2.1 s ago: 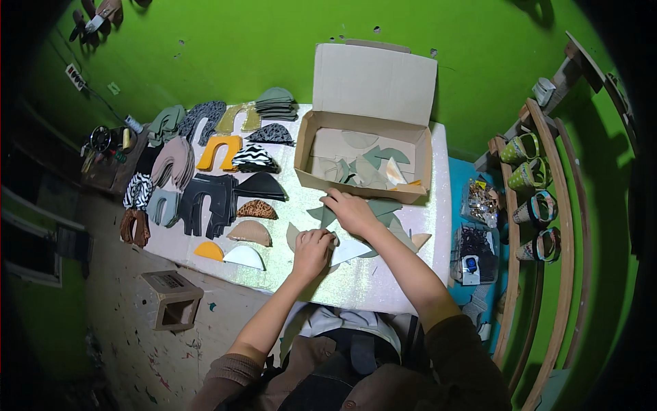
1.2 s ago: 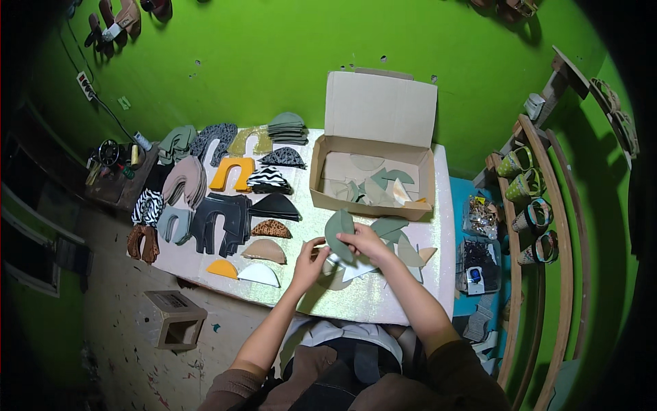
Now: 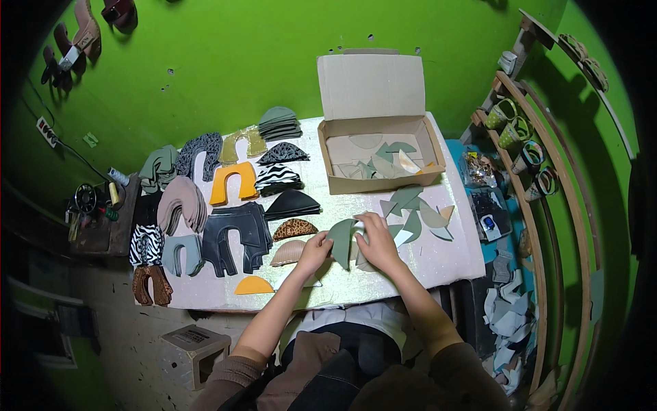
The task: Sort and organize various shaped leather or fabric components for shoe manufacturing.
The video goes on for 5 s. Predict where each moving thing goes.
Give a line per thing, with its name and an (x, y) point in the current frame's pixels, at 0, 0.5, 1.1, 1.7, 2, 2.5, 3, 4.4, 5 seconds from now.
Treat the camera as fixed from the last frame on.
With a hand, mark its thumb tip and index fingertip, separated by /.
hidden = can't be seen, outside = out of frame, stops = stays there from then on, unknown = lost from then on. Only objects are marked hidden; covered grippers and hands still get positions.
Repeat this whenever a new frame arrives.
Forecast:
green half-moon leather pieces: (342, 242) (335, 242) (335, 243) (344, 259) (353, 268) (367, 265) (379, 253) (352, 271) (348, 263)
green half-moon leather piece: (395, 231) (395, 231) (395, 231) (395, 231) (395, 231) (384, 241) (391, 238) hidden hidden
left hand: (331, 239)/(335, 234) (328, 241)/(334, 241) (326, 240)/(336, 242) (334, 263)/(333, 266) (342, 272)/(335, 271) (357, 262)/(351, 259) (369, 253)/(361, 244) (345, 279)/(341, 272) (337, 268)/(333, 265)
right hand: (358, 236)/(358, 217) (346, 242)/(344, 236) (346, 235)/(344, 232) (353, 262)/(353, 257) (363, 267)/(365, 259) (389, 236)/(387, 231) (391, 230)/(390, 225) (362, 272)/(360, 266) (358, 266)/(357, 259)

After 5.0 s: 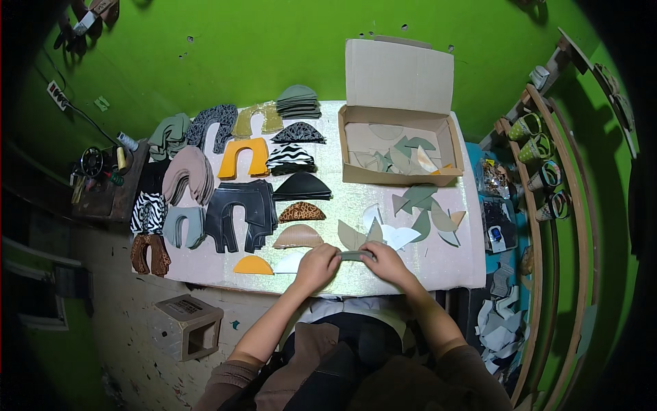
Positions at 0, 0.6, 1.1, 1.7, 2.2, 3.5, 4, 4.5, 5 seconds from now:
green half-moon leather pieces: (352, 255) (320, 207) (302, 117) (298, 95) stops
green half-moon leather pieces: (420, 195) (420, 195) (420, 195) (420, 195) (420, 195) (425, 193) (410, 204) (399, 228) (395, 227)
left hand: (339, 258)/(336, 254) (313, 219)/(306, 198) (291, 131)/(285, 117) (286, 108)/(283, 99) (309, 151)/(309, 133) (399, 226)/(398, 205) (387, 234)/(383, 216) (382, 226)/(374, 223) (387, 232)/(379, 225)
right hand: (362, 258)/(361, 251) (331, 219)/(330, 200) (315, 128)/(313, 112) (314, 106)/(311, 93) (319, 147)/(315, 135) (409, 212)/(401, 203) (414, 205)/(410, 200) (403, 214)/(399, 205) (394, 227)/(386, 217)

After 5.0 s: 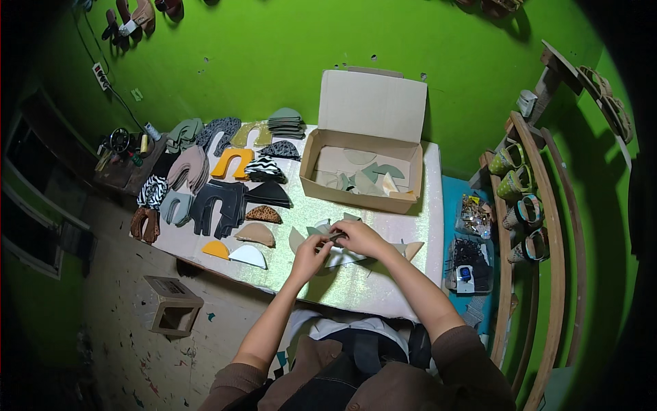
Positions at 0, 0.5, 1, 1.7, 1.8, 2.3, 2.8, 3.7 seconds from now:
green half-moon leather pieces: (330, 237) (308, 240) (282, 231) (270, 222) (269, 222) (275, 222) (274, 216) (284, 120)
left hand: (332, 245)/(328, 238) (302, 243)/(303, 244) (283, 238)/(286, 238) (262, 221)/(268, 222) (260, 220)/(269, 223) (267, 225)/(278, 226) (272, 218)/(279, 218) (273, 128)/(272, 130)
right hand: (339, 241)/(334, 231) (320, 249)/(321, 237) (296, 233)/(297, 228) (299, 247)/(303, 240) (302, 242)/(306, 237) (284, 225)/(289, 221) (283, 221)/(288, 211) (292, 127)/(298, 122)

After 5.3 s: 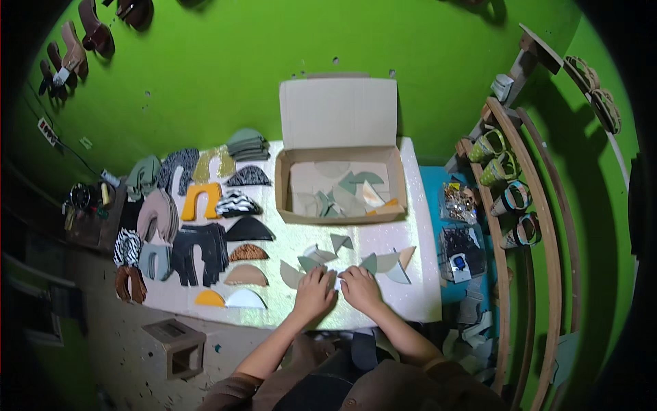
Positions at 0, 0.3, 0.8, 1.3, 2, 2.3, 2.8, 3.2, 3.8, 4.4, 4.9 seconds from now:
green half-moon leather piece: (309, 264) (309, 264) (314, 270) (334, 271) (336, 274) (336, 274) (336, 274) (336, 274) hidden hidden hidden
bunch of green and beige leather pieces: (344, 197) (344, 197) (344, 197) (344, 197) (345, 203) (347, 215) (333, 222) (337, 206) (342, 263) (330, 272) (330, 272)
orange half-moon leather pieces: (386, 206) (386, 206) (386, 206) (386, 206) (386, 206) (386, 206) (386, 206) (386, 206) (386, 206) (371, 226) (355, 193)
left hand: (333, 291)/(330, 271) (343, 291)/(338, 269) (329, 277)/(316, 261) (331, 283)/(325, 266) (327, 205)/(316, 187) (341, 219)/(314, 210) (340, 220)/(326, 209) (340, 215)/(325, 184) (346, 263)/(346, 240) (345, 209)/(341, 192) (340, 199)/(333, 194)
right hand: (344, 283)/(342, 278) (356, 291)/(351, 282) (388, 268)/(396, 251) (378, 273)/(373, 265) (357, 194)/(361, 178) (352, 211)/(364, 192) (329, 212)/(331, 209) (328, 204)/(335, 190) (356, 236)/(352, 224) (379, 223)/(373, 218) (353, 190)/(351, 187)

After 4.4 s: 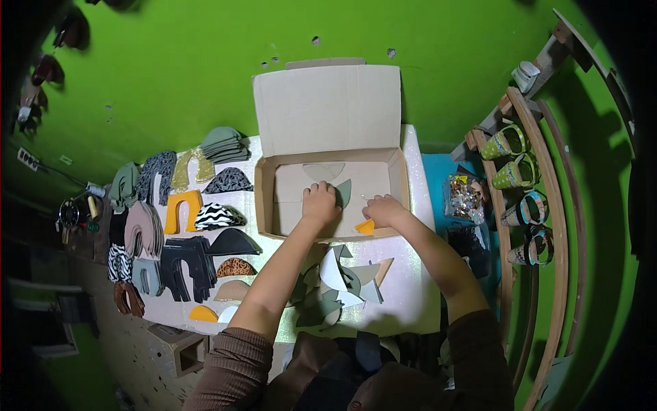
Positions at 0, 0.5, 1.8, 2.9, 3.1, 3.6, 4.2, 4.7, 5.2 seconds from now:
orange half-moon leather pieces: (365, 226) (345, 196) (308, 288) (213, 309) (208, 310) (206, 310) (211, 308) (202, 310) (202, 310)
left hand: (336, 209)/(331, 189) (329, 201)/(321, 194) (299, 287)/(295, 286) (207, 311)/(206, 303) (202, 310)/(201, 305) (204, 315)/(198, 304) (212, 317)/(205, 299) (234, 316)/(231, 304) (304, 300)/(307, 289)
right hand: (374, 222)/(368, 216) (343, 192)/(341, 186) (323, 282)/(318, 270) (223, 307)/(226, 300) (217, 305)/(220, 301) (220, 313)/(218, 302) (222, 317)/(217, 298) (245, 310)/(250, 309) (342, 269)/(335, 260)

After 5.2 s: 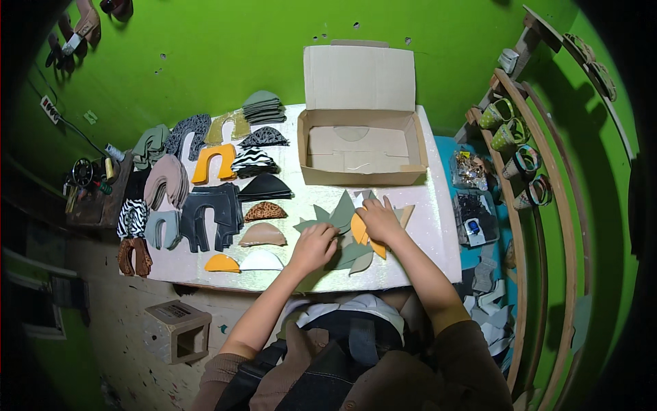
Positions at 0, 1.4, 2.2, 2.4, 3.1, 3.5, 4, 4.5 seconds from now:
orange half-moon leather piece: (360, 228) (371, 242) (336, 257) (312, 255) (220, 263) stops
left hand: (334, 243)/(337, 232) (347, 241)/(346, 233) (321, 258)/(322, 249) (299, 257)/(299, 247) (223, 275)/(216, 255) (228, 273)/(222, 252) (226, 272)/(220, 253) (223, 271)/(217, 254)
right hand: (368, 220)/(361, 211) (379, 246)/(377, 236) (345, 265)/(338, 241) (324, 267)/(317, 238) (235, 270)/(229, 250) (239, 269)/(233, 247) (234, 273)/(233, 252) (237, 273)/(235, 254)

